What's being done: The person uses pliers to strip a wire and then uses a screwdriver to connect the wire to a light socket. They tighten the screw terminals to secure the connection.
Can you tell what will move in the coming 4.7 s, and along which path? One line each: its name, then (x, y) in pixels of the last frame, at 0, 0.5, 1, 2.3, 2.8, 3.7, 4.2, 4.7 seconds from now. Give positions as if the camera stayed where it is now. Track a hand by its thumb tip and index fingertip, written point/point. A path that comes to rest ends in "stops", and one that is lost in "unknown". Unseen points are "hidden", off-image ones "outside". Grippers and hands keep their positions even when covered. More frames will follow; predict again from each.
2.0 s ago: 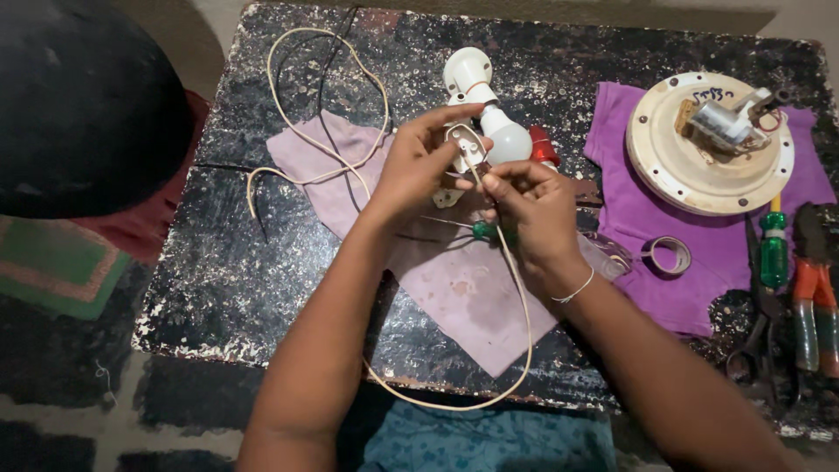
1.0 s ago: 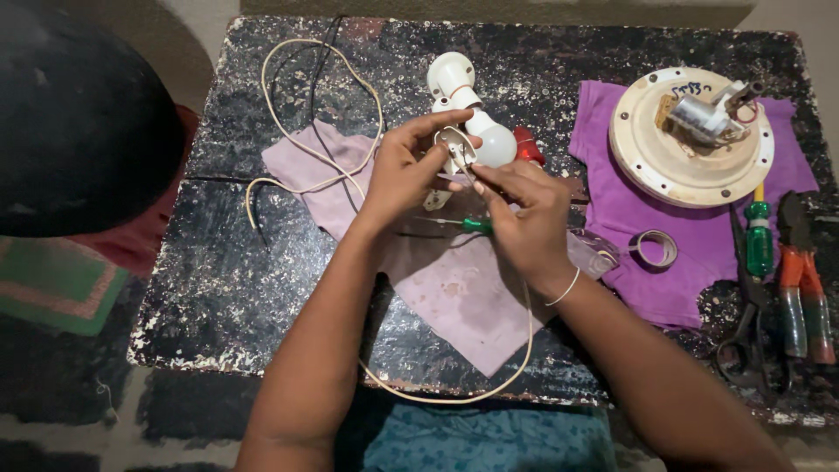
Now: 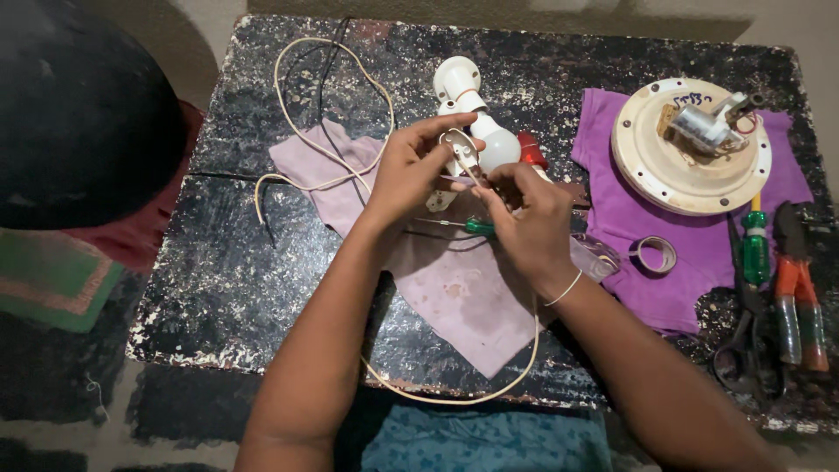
left hand: (449, 147)/(473, 117) (444, 134)/(463, 109) (460, 143)/(470, 115) (444, 135)/(456, 116) (453, 149)/(473, 127) (443, 141)/(467, 125) (447, 143)/(470, 128) (443, 169)/(472, 127)
right hand: (480, 188)/(495, 179) (485, 182)/(503, 178) (486, 183)/(502, 176) (494, 178)/(488, 149) (490, 195)/(483, 178) (476, 215)/(460, 175) (478, 215)/(460, 176) (490, 212)/(462, 171)

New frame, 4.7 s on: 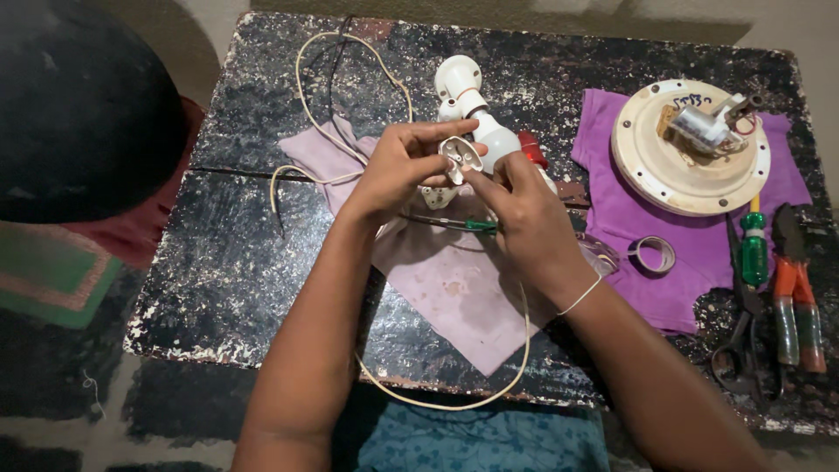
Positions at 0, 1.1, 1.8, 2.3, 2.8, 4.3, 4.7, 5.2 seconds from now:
left hand: (446, 166)/(475, 125) (456, 144)/(476, 119) (459, 145)/(476, 121) (464, 148)/(479, 121) (458, 141)/(479, 121) (460, 160)/(489, 123) (461, 157)/(488, 126) (464, 151)/(488, 125)
right hand: (493, 209)/(465, 168) (494, 197)/(474, 169) (485, 193)/(473, 170) (494, 198)/(478, 170) (488, 192)/(482, 172) (496, 193)/(483, 169) (495, 196)/(482, 171) (492, 204)/(478, 168)

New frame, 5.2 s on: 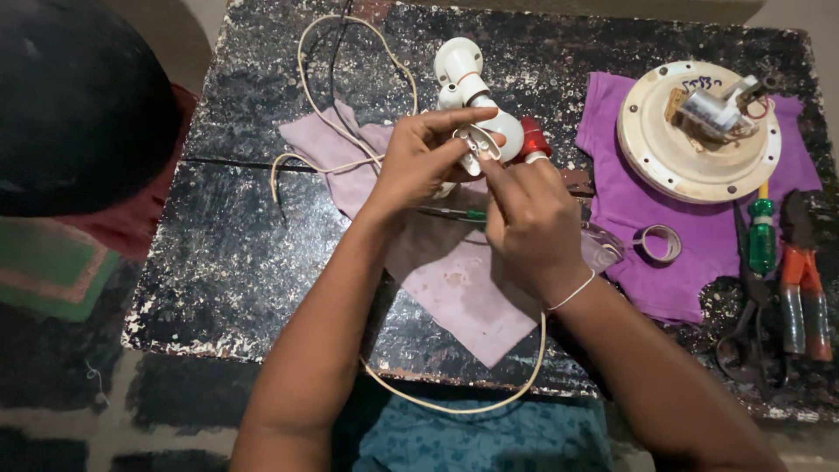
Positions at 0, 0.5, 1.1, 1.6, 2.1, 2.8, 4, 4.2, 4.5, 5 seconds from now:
white plug housing: (476, 148) (476, 152) (463, 142) (452, 140) (440, 130) (398, 106) (379, 102) (372, 98) (379, 100) (440, 133)
white three-pin plug plate: (444, 190) (444, 190) (444, 190) (444, 190) (444, 190) (444, 190) (431, 191) (449, 174) (487, 128) (517, 99)
long cream wire: (543, 336) (546, 338) (545, 331) (542, 329) (540, 316) (528, 300) (517, 302) (509, 303) (505, 310) (533, 320)
thin black wire: (333, 110) (340, 115) (337, 114) (330, 110) (329, 114) (387, 198) (376, 201) (377, 199) (389, 197) (408, 210)
left hand: (468, 139)/(492, 112) (467, 143)/(489, 116) (457, 131)/(477, 102) (447, 127)/(464, 99) (432, 119)/(446, 91) (390, 101)/(400, 67) (368, 92)/(376, 61) (361, 90)/(369, 56) (372, 95)/(381, 59) (433, 122)/(449, 93)
right hand: (497, 194)/(482, 157) (497, 197)/(481, 161) (496, 178)/(490, 157) (608, 183)/(583, 173) (785, 324)/(797, 322) (780, 211)/(781, 203) (431, 205)/(433, 177) (454, 186)/(454, 163) (525, 107)/(493, 105) (562, 85)/(527, 75)

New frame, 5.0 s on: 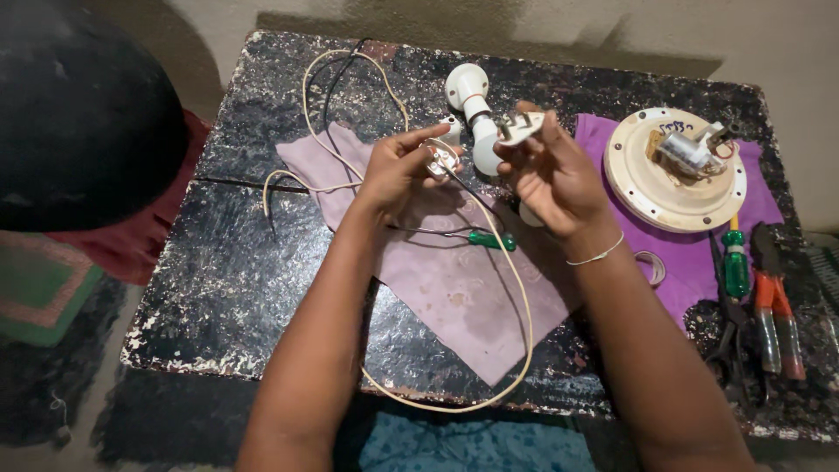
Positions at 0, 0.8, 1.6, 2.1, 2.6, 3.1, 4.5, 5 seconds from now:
white three-pin plug plate: (519, 127) (459, 153) stops
thin black wire: (409, 229) (336, 138) stops
left hand: (435, 149)/(449, 124) (453, 150)/(464, 135) (446, 151)/(464, 136) (443, 151)/(463, 137) (442, 147)/(463, 130) (447, 149)/(462, 125) stops
right hand: (553, 118)/(522, 109) (463, 179)/(471, 160) (468, 178)/(472, 165) (466, 180)/(468, 167) (473, 176)/(475, 162) (472, 175)/(472, 161) (469, 172)/(467, 145) (464, 177)/(462, 153)

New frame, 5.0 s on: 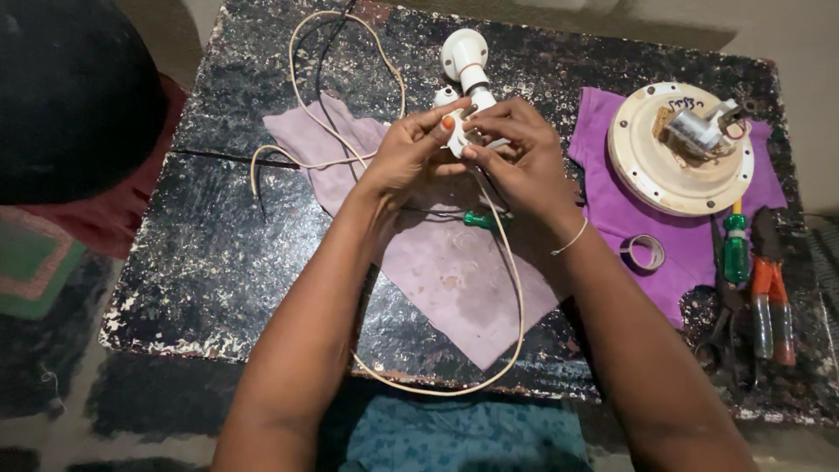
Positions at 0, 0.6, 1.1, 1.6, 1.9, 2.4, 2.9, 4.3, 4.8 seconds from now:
white plug housing: (452, 138) (445, 131) (441, 129) (407, 114) (400, 106) (409, 118) (425, 131) (467, 161) (474, 165)
white three-pin plug plate: (460, 132) (454, 129) (452, 129) (412, 111) (404, 102) (413, 116) (430, 130) (472, 160) (478, 163)
long cream wire: (522, 315) (528, 313) (523, 312) (523, 307) (516, 308) (518, 317) (514, 322) (510, 332) (513, 335)
thin black wire: (324, 110) (325, 111) (324, 108) (394, 205) (399, 198) (400, 205) (387, 215) (422, 226) (425, 227)
left hand: (452, 123)/(467, 102) (446, 120)/(456, 91) (445, 117)/(448, 79) (398, 104)/(400, 77) (388, 102)/(391, 75) (399, 112)/(402, 77) (420, 129)/(425, 92) (470, 153)/(478, 130) (476, 154)/(482, 132)
right hand: (467, 154)/(466, 127) (469, 151)/(476, 106) (470, 149)/(471, 121) (495, 131)/(494, 115) (547, 102)/(547, 88) (518, 197)/(513, 183) (493, 215)/(476, 211) (490, 172)/(490, 159) (489, 170)/(491, 158)

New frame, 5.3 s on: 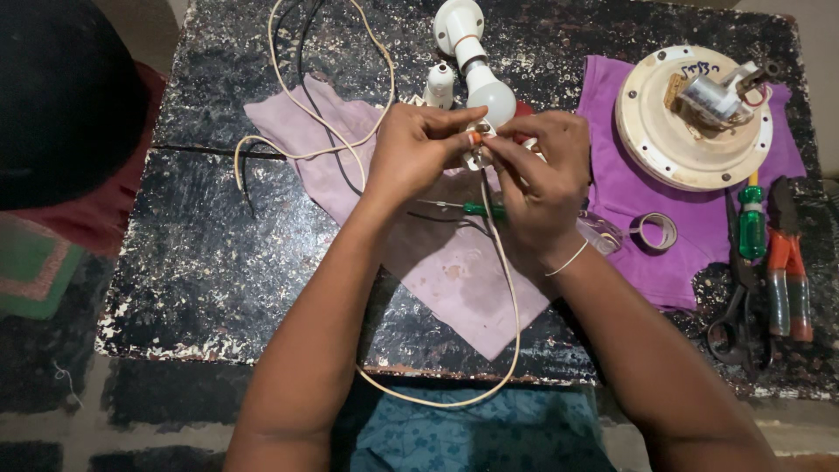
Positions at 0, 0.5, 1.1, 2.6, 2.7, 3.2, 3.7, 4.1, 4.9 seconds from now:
white plug housing: (475, 148) (475, 149) (473, 143) (464, 135) (462, 135) (441, 124) (437, 122) (445, 133) (458, 143)
white three-pin plug plate: (478, 147) (479, 147) (479, 141) (469, 134) (468, 134) (448, 123) (444, 119) (452, 130) (464, 140)
small green screwdriver: (475, 208) (475, 208) (475, 208) (475, 208) (475, 208) (475, 208) (495, 191) (585, 108) (533, 132)
left hand: (477, 135)/(484, 109) (477, 139)/(487, 111) (468, 136)/(478, 106) (456, 127)/(466, 108) (454, 126)/(466, 107) (427, 116)/(439, 95) (426, 113)/(439, 94) (437, 122)/(447, 105) (450, 129)/(462, 116)
right hand: (491, 154)/(490, 137) (488, 150)/(494, 144) (498, 154)/(498, 133) (500, 176)/(481, 143) (508, 174)/(486, 139) (515, 183)/(505, 170) (505, 202)/(499, 187) (602, 110)/(631, 93) (540, 140)/(558, 98)

